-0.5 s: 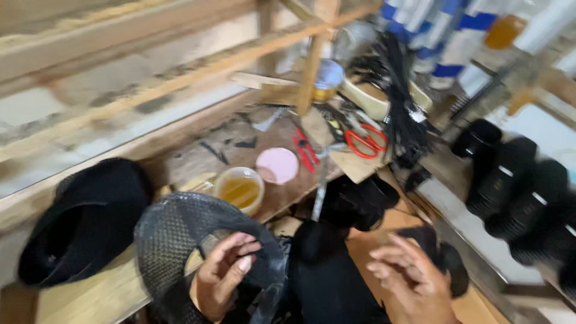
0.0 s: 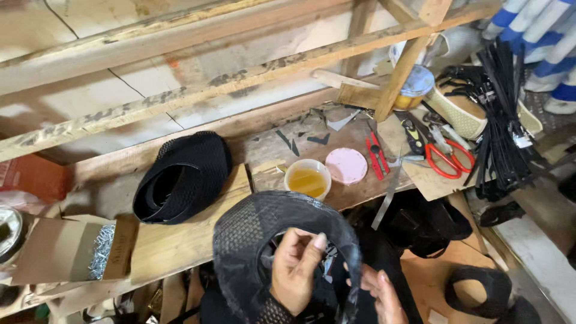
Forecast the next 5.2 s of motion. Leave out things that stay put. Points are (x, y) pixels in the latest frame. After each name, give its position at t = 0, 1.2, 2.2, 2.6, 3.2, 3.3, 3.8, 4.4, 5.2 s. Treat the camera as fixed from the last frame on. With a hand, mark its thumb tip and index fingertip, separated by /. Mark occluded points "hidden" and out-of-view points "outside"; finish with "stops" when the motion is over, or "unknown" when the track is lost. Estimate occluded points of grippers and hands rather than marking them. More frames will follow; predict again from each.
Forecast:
black mesh shoe upper: (270, 229) outside hidden hidden hidden hidden hidden hidden hidden
black mesh shoe upper: (180, 180) (180, 180) (180, 180) (165, 180) (156, 238) (153, 259) (159, 286) (265, 263) (269, 270)
left hand: (320, 242)/(321, 241) (369, 286)/(369, 272) (187, 218)/(180, 206) (140, 220)/(133, 215) (83, 294)/(62, 249) (90, 301)/(56, 268) (146, 269)/(139, 258) (259, 254)/(260, 243) (266, 258)/(270, 244)
right hand: (381, 272)/(352, 262) outside unknown

